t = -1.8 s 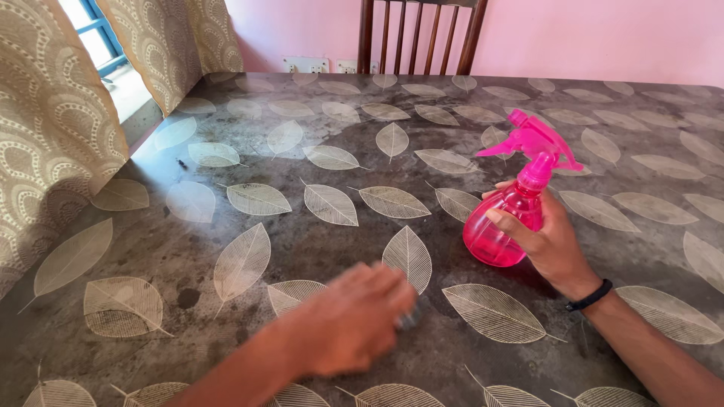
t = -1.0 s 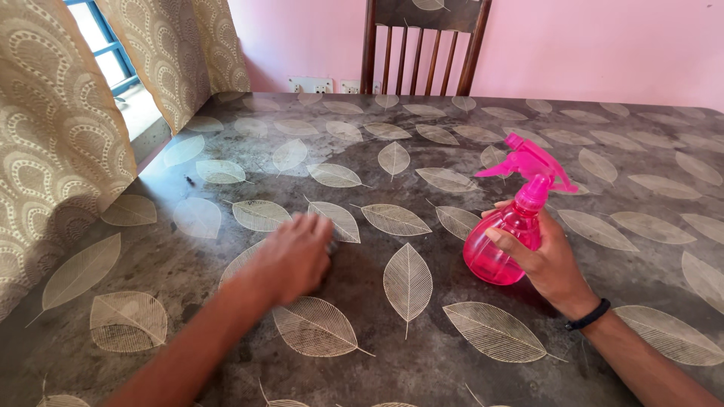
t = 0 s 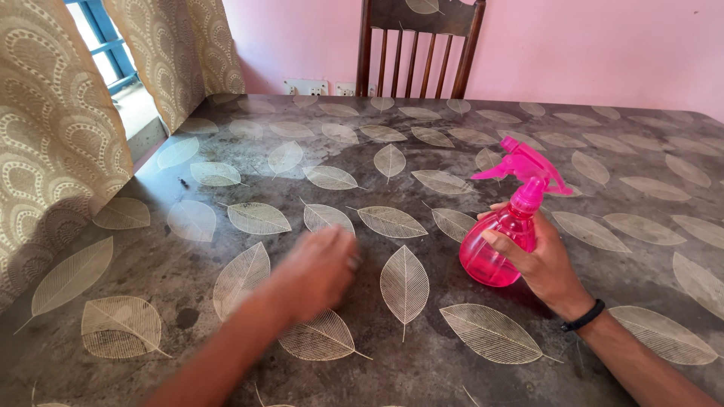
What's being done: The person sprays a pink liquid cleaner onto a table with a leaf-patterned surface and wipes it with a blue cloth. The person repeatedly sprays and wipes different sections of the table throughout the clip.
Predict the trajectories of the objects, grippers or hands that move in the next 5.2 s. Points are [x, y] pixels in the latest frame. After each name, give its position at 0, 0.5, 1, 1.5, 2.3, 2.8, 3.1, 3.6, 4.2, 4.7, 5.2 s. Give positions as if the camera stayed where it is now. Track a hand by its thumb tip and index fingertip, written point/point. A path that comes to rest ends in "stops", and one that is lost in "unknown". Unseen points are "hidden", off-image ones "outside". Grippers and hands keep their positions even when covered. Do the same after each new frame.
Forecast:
small blue cloth: [352, 261] [319, 227] hidden hidden hidden [343, 232] [435, 332] [368, 269] [381, 265] [375, 254] [398, 250]
left hand: [346, 263]/[344, 256] [318, 235]/[313, 219] [391, 231]/[387, 219] [406, 249]/[411, 236] [342, 255]/[341, 232] [343, 243]/[336, 235] [416, 342]/[415, 330] [365, 281]/[363, 264] [383, 278]/[381, 263] [385, 272]/[384, 252] [394, 272]/[408, 254]

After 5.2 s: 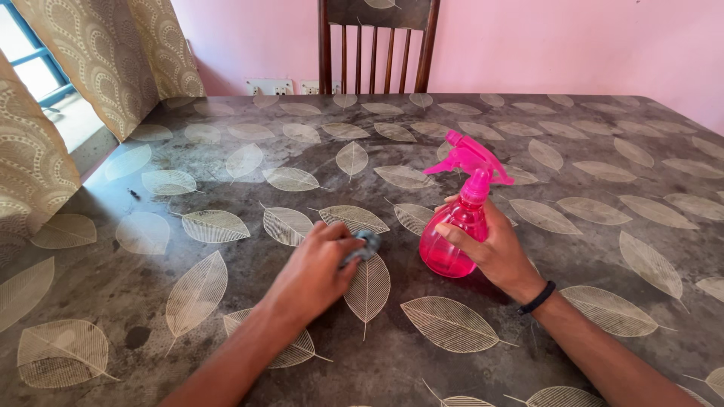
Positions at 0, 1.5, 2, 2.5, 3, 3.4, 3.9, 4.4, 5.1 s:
small blue cloth: [361, 246] [369, 264] [328, 236] [327, 235] [331, 250] [354, 256] [342, 261] [304, 236] [274, 217]
left hand: [357, 269]/[370, 250] [360, 288]/[369, 265] [327, 258]/[325, 244] [329, 258]/[324, 239] [333, 264]/[333, 247] [338, 271]/[345, 253] [338, 266]/[343, 249] [302, 247]/[295, 232] [281, 230]/[270, 213]

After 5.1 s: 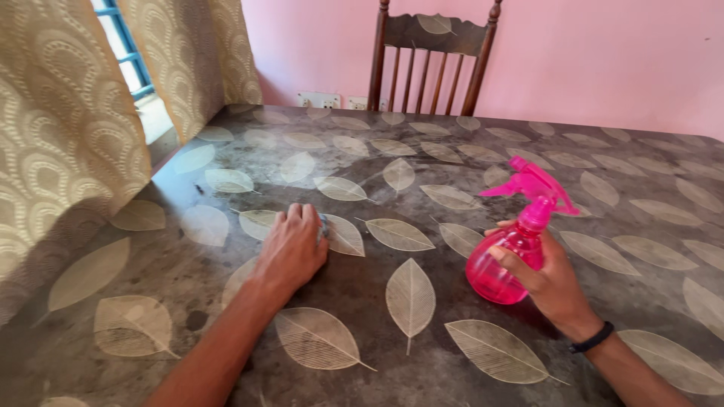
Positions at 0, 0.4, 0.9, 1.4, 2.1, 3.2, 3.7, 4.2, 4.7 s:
pink spray bottle: [517, 241] [471, 247] [433, 247] [433, 259] [490, 301] [486, 252] [484, 251] stops
small blue cloth: [322, 227] [357, 276] [277, 254] [202, 233] [190, 229] hidden [354, 275] [273, 242] [195, 211]
left hand: [327, 241]/[319, 224] [335, 299]/[337, 282] [296, 286]/[297, 266] [205, 245]/[196, 232] [196, 235]/[188, 224] [217, 250]/[214, 225] [332, 290]/[336, 271] [272, 234]/[271, 216] [208, 217]/[196, 203]
right hand: [502, 251]/[503, 227] [455, 262]/[452, 233] [417, 258]/[417, 224] [381, 193]/[372, 206] [414, 282]/[432, 282] [474, 210]/[456, 208] [480, 239]/[464, 232] stops

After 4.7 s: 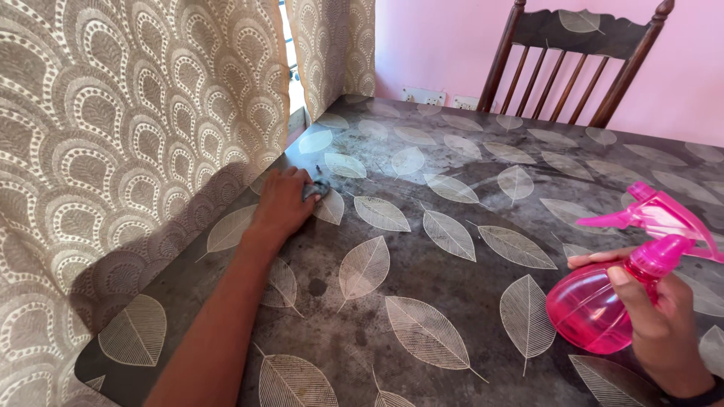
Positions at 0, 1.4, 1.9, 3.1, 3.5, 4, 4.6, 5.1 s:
small blue cloth: [313, 191] [328, 200] hidden hidden hidden hidden hidden hidden
left hand: [323, 198]/[315, 184] [339, 198]/[329, 181] [364, 258]/[363, 235] [404, 351]/[407, 335] [317, 242]/[310, 236] [338, 244]/[333, 234] [429, 269]/[434, 253] [502, 348]/[504, 321]

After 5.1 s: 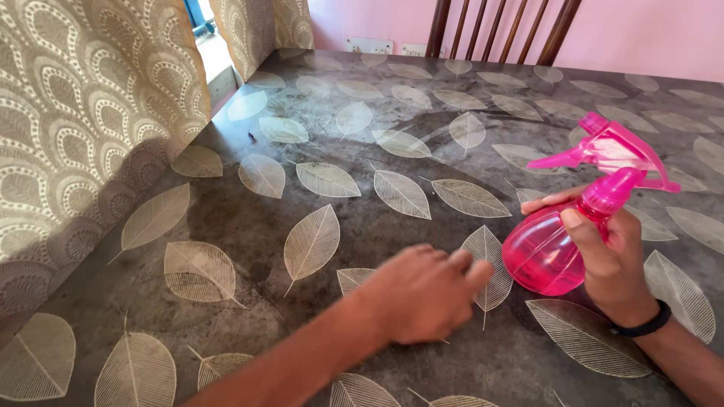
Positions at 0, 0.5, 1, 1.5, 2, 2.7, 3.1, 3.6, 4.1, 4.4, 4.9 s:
small blue cloth: hidden hidden [332, 176] [337, 169] [407, 214] [375, 186] [378, 212] [324, 177] [377, 214] [346, 190] [364, 197]
left hand: [455, 298]/[456, 271] [412, 253]/[410, 231] [342, 189]/[338, 173] [340, 184]/[344, 168] [389, 228]/[408, 210] [361, 206]/[379, 188] [368, 227]/[379, 211] [329, 188]/[321, 171] [379, 222]/[377, 198] [348, 203]/[345, 172] [375, 210]/[374, 179]

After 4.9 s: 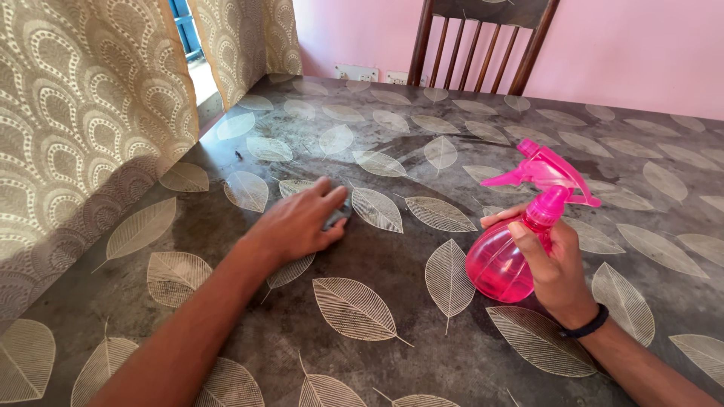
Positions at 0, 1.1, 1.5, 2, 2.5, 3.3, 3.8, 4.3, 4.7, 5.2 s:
pink spray bottle: [521, 232] [519, 232] [520, 231] [517, 234] [513, 234] [511, 232] [496, 231] [549, 257] [605, 246] [563, 233]
small blue cloth: [337, 214] [366, 235] [378, 244] [336, 208] [351, 208] [335, 208] [300, 204] [298, 206] [299, 206] [338, 202]
left hand: [348, 227]/[347, 197] [387, 258]/[388, 240] [378, 251]/[379, 226] [339, 217]/[332, 202] [352, 222]/[347, 199] [338, 215]/[327, 203] [304, 205]/[290, 191] [303, 207]/[290, 189] [303, 208]/[290, 191] [337, 209]/[336, 194]
right hand: [515, 225]/[498, 220] [511, 224]/[496, 219] [511, 225]/[496, 220] [510, 227]/[495, 220] [505, 225]/[490, 220] [505, 218]/[492, 196] [494, 150]/[459, 166] [491, 166]/[483, 208] [547, 150]/[532, 186] [598, 142]/[546, 164]

